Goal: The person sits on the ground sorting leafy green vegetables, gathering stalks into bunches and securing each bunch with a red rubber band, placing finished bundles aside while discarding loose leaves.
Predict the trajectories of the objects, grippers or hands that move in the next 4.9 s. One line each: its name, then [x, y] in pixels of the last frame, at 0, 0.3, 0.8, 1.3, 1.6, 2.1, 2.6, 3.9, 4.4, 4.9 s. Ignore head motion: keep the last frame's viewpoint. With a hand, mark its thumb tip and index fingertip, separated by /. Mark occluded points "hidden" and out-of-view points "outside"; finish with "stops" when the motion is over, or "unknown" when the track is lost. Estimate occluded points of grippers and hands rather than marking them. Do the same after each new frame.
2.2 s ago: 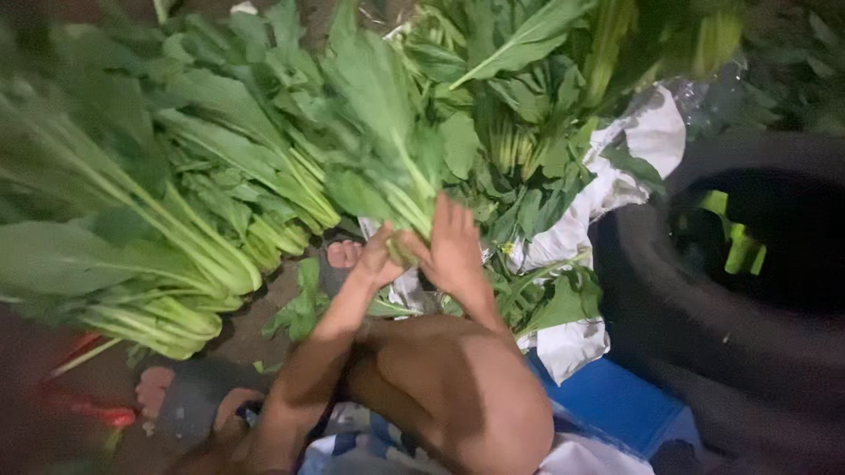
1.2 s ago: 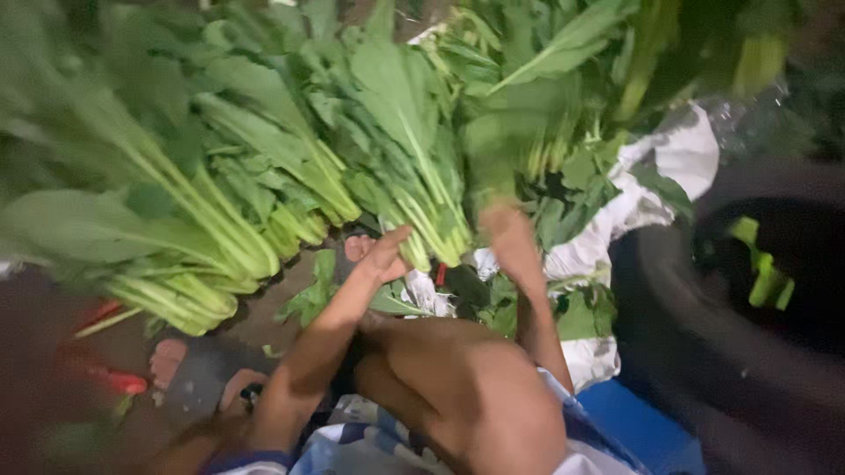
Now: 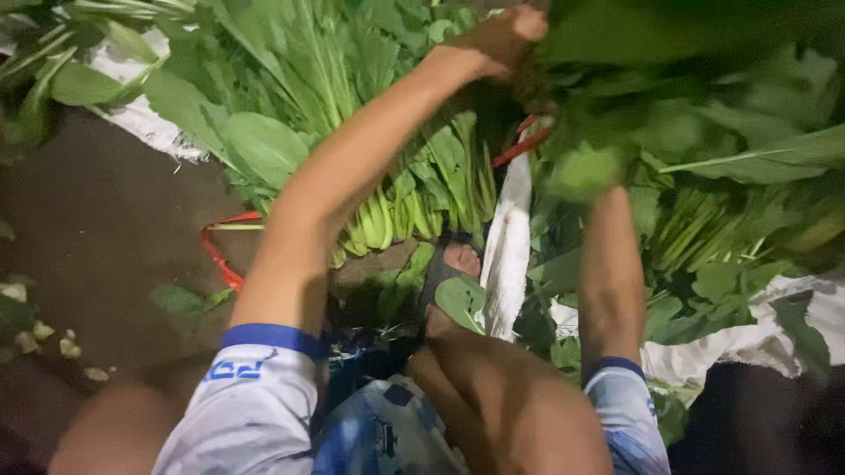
bunch of leafy greens: [634, 73] [589, 108] [392, 146] [367, 126] [367, 126] hidden hidden hidden hidden hidden
bunch of leafy greens: hidden hidden hidden hidden hidden hidden [704, 241] [540, 173] [517, 220] [522, 216]
left hand: [532, 90]/[527, 40] [500, 178]/[523, 110] [368, 189]/[363, 222] [359, 216]/[348, 189] [369, 191]/[392, 160] [404, 225]/[411, 190] [554, 274]/[561, 247] [532, 251]/[546, 237] [520, 271]/[535, 279] [519, 275]/[551, 275]
right hand: [536, 85]/[571, 46] [531, 184]/[549, 146] [384, 222]/[430, 168] [386, 195]/[419, 160] [492, 210]/[501, 190] [621, 243]/[691, 247] [635, 316]/[645, 279] [594, 327]/[588, 282] [572, 273]/[567, 260] [625, 270]/[640, 264]

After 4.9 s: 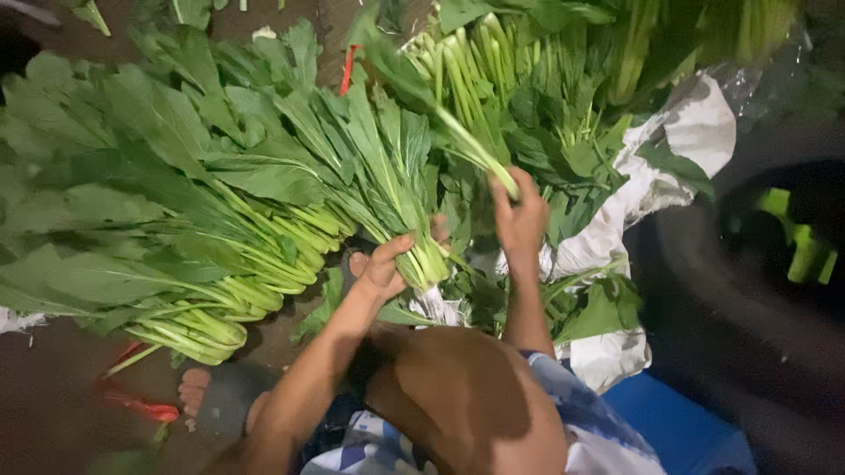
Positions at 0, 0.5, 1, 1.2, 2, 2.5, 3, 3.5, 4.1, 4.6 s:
leafy green stalk: hidden hidden [584, 122] [434, 176] hidden hidden hidden hidden hidden hidden
small leafy green stalk: hidden hidden hidden hidden hidden [564, 147] [398, 159] [395, 174] hidden hidden
left hand: [408, 237]/[442, 221] [391, 229]/[427, 215] [394, 247]/[428, 221] [393, 245]/[441, 220] [375, 253]/[425, 232] [381, 221]/[425, 202] [363, 237]/[408, 210] [361, 237]/[403, 220] [362, 234]/[406, 212] [368, 232]/[410, 219]
right hand: [495, 181]/[505, 170] [432, 70]/[462, 30] [605, 210]/[657, 210] [455, 266]/[477, 250] outside [569, 192]/[557, 183] [450, 227]/[450, 220] [505, 216]/[504, 209] [622, 105]/[654, 81] [647, 258]/[654, 247]

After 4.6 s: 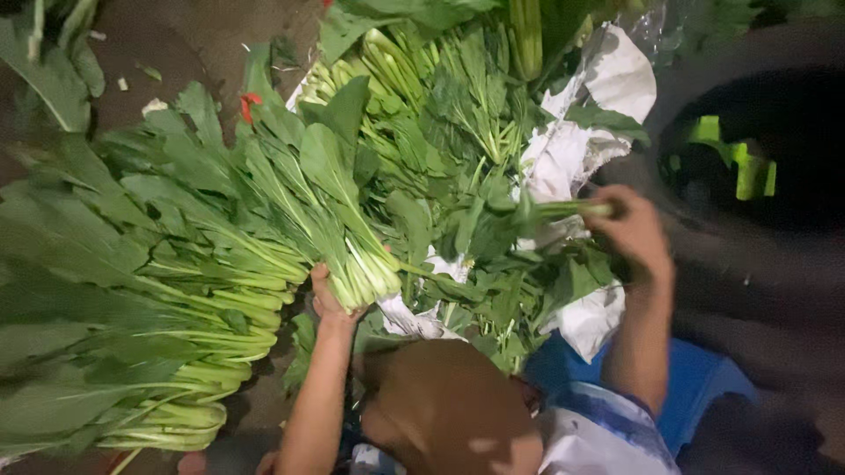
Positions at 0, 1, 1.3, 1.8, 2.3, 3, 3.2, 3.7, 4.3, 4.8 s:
bunch of leafy greens: [323, 211] [324, 207] [329, 206] [334, 208] [333, 201] [342, 188] [345, 188] [331, 192] [327, 200] [334, 199]
large long-stemmed green stalk: [526, 33] [526, 33] [526, 33] [526, 33] [526, 33] [526, 33] [526, 33] [526, 33] outside [520, 55]
leafy green stalk: [522, 218] [467, 68] [440, 134] [353, 186] hidden hidden hidden hidden hidden hidden
left hand: [321, 262]/[362, 236] [319, 258]/[366, 223] [331, 258]/[375, 223] [314, 266]/[370, 221] [314, 252]/[365, 218] [336, 239]/[378, 218] [340, 238]/[380, 217] [335, 236]/[372, 218] [319, 259]/[379, 215] [343, 236]/[380, 215]
right hand: [596, 210]/[600, 198] [493, 144]/[504, 138] [425, 221]/[428, 214] [483, 91]/[506, 72] [683, 136]/[697, 143] [396, 234]/[408, 206] [411, 228]/[419, 198] [388, 238]/[384, 231] [506, 39]/outside [483, 188]/[494, 151]

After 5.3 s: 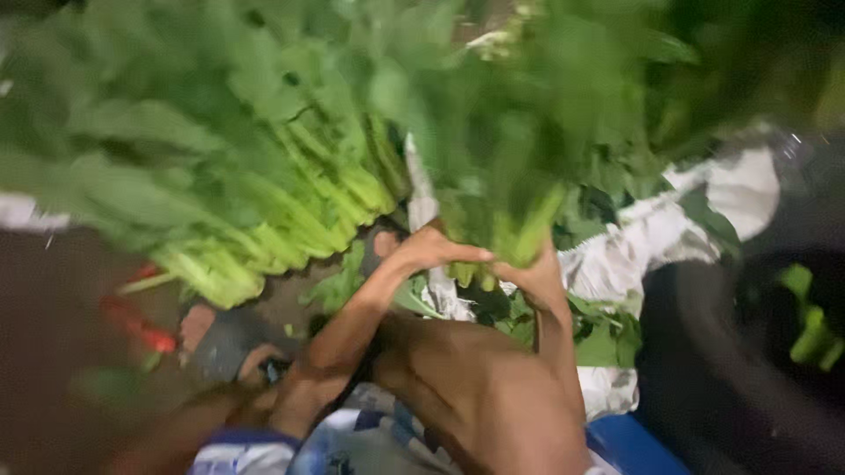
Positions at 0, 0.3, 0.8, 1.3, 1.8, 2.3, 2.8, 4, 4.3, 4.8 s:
bunch of leafy greens: [475, 152] [533, 159] [458, 112] [192, 180] [187, 196] [147, 201] stops
large long-stemmed green stalk: [561, 139] [557, 163] [469, 131] [196, 161] [153, 171] [197, 183] stops
left hand: [482, 254]/[484, 231] [496, 227]/[486, 225] [422, 242]/[409, 202] [245, 250]/[234, 233] [222, 249]/[144, 241] [196, 276]/[130, 249] [150, 288]/[127, 274] [37, 321]/[75, 296] outside [6, 226]/outside
right hand: [495, 265]/[513, 223] [495, 267]/[500, 235] [446, 247]/[449, 197] [251, 263]/[265, 210] [265, 257]/[268, 198] [315, 240]/[303, 210] [453, 180]/[458, 162] [473, 135]/[484, 107] [512, 166]/[522, 156] [512, 186]/[531, 163]

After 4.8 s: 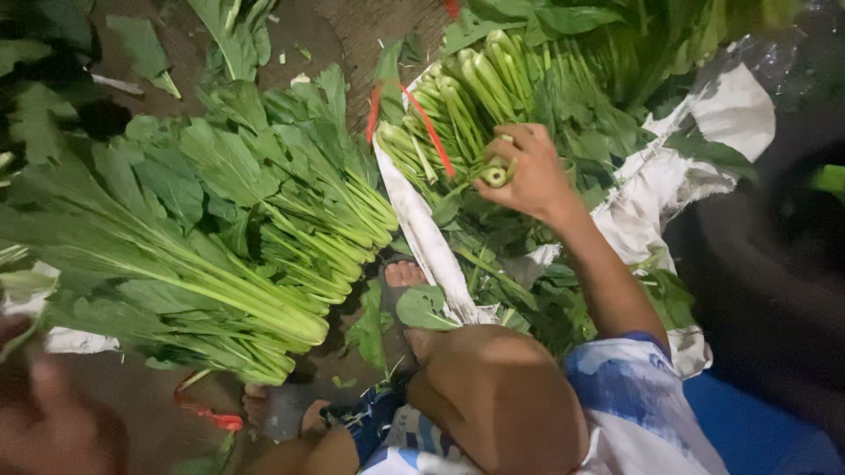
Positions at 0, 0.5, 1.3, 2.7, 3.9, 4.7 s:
bunch of leafy greens: hidden hidden hidden [426, 140] [408, 168] [447, 165]
left hand: [59, 352]/[28, 335] [502, 178]/[536, 138] [472, 170]/[485, 133] [426, 192]/[442, 188] [438, 206]/[454, 197] [428, 215]/[480, 213]
right hand: [482, 182]/[491, 155] [496, 205]/[501, 184] unknown

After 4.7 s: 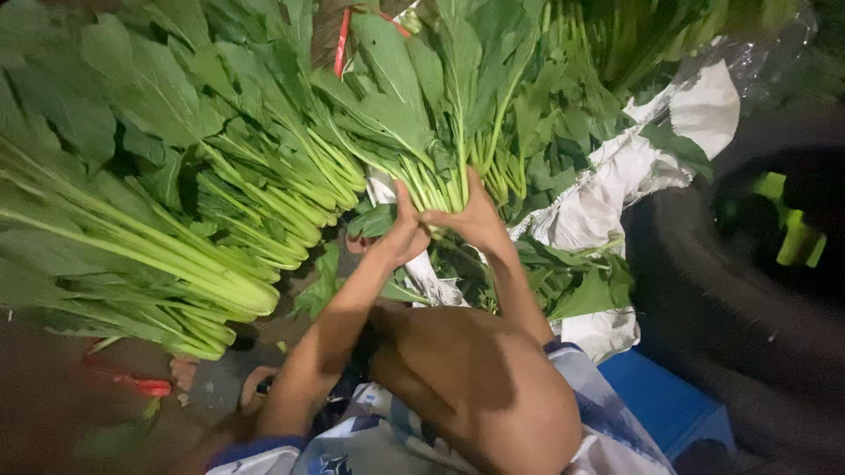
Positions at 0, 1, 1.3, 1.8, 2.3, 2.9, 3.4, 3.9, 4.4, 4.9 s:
bunch of leafy greens: [422, 125] [420, 146] [417, 153] [419, 150] [407, 152] [407, 159] [404, 155] [400, 152] [402, 138] [427, 113]
left hand: [397, 178]/[451, 183] [441, 210]/[463, 207] [428, 206]/[455, 202] [425, 200]/[452, 198] [413, 214]/[454, 196] [400, 213]/[447, 192] [397, 205]/[437, 188] [389, 204]/[436, 191] [407, 199]/[450, 180] [439, 174]/[461, 170]
right hand: [428, 213]/[450, 168] [470, 158]/[497, 141] [528, 156]/[543, 133] [501, 183]/[516, 171] [554, 195]/[559, 174] [494, 210]/[495, 214] [464, 186]/[489, 173] [479, 185]/[479, 180] [542, 166]/[545, 154] [493, 163]/[472, 152]

